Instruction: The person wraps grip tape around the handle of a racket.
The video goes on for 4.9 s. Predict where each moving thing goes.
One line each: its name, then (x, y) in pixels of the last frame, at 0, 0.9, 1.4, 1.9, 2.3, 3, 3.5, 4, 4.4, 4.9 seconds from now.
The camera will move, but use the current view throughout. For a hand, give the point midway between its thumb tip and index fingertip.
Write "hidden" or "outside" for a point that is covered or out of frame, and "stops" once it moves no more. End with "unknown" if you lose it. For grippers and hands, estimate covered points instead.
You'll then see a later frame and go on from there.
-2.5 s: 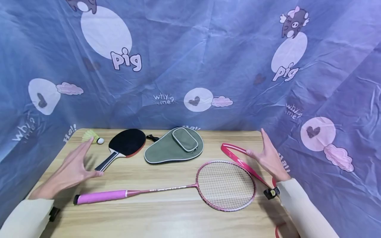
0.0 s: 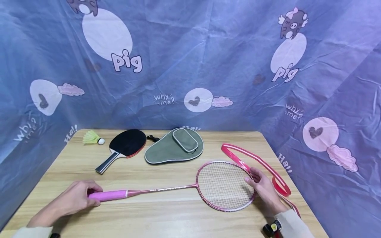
pink badminton racket: (176, 188) (175, 188) (175, 176) (177, 163) (175, 137) (187, 138) (188, 134) (194, 128) (196, 128) (198, 122)
left hand: (102, 202) (101, 200) (99, 187) (103, 179) (105, 170) (112, 167) (118, 164) (132, 168) (141, 177) (151, 180)
right hand: (253, 175) (253, 173) (260, 161) (267, 148) (265, 138) unknown

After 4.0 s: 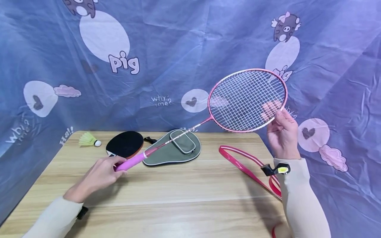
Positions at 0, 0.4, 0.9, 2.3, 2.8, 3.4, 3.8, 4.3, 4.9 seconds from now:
pink badminton racket: (191, 129) (193, 129) (196, 123) (194, 92) (192, 94) (174, 101) (172, 105) stops
left hand: (129, 169) (138, 179) (148, 182) (182, 177) (180, 173) (178, 159) (177, 161) (176, 162) (176, 165)
right hand: (282, 105) (287, 92) (281, 86) (180, 163) (181, 163) (177, 166) (174, 168) (175, 171) (184, 167)

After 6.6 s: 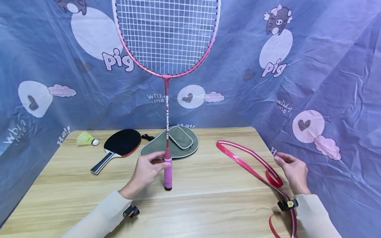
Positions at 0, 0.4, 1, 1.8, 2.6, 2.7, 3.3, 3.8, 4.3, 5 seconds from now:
pink badminton racket: (167, 104) (167, 104) (167, 105) (167, 104) (167, 104) (167, 104) (170, 104) (170, 104) (171, 103) (176, 104)
red grip tape: (246, 167) (246, 167) (245, 167) (244, 163) (244, 167) (244, 167) (200, 134) (239, 168) stops
right hand: (282, 155) (276, 168) (273, 173) (274, 163) (263, 131) (257, 129) (205, 132) (174, 157) stops

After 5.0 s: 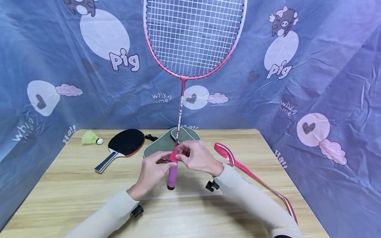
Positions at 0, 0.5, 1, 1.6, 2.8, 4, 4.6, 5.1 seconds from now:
pink badminton racket: (181, 105) (183, 105) (181, 104) (181, 101) (193, 100) (185, 97) (184, 98) (194, 96)
red grip tape: (243, 168) (243, 168) (242, 168) (240, 168) (224, 154) (227, 157) (225, 155) (187, 156)
left hand: (178, 159) (177, 159) (177, 158) (176, 157) (179, 156) (185, 160) (187, 165) (185, 160)
right hand: (179, 156) (179, 156) (178, 156) (179, 154) (182, 151) (184, 155) (184, 156) (186, 153)

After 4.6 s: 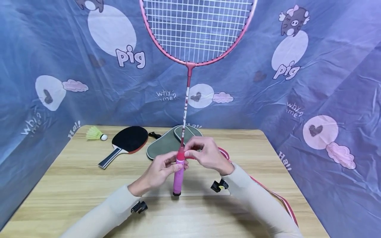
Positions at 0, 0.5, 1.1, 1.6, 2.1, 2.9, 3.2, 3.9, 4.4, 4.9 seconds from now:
pink badminton racket: (188, 96) (198, 95) (189, 94) (184, 94) (188, 92) (181, 89) (184, 90) (185, 89) stops
red grip tape: (226, 155) (188, 154) (224, 157) (184, 153) stops

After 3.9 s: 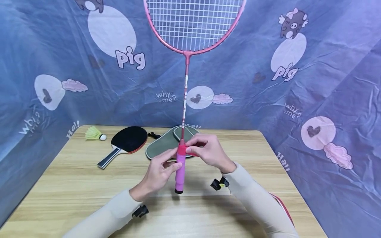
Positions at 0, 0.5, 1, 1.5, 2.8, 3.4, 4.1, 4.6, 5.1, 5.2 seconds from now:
pink badminton racket: (186, 89) (187, 89) (188, 89) (191, 92) (197, 90) (199, 94) (189, 87) (194, 87) stops
red grip tape: (185, 151) (186, 151) (184, 150) (185, 152) (184, 150) (209, 168) stops

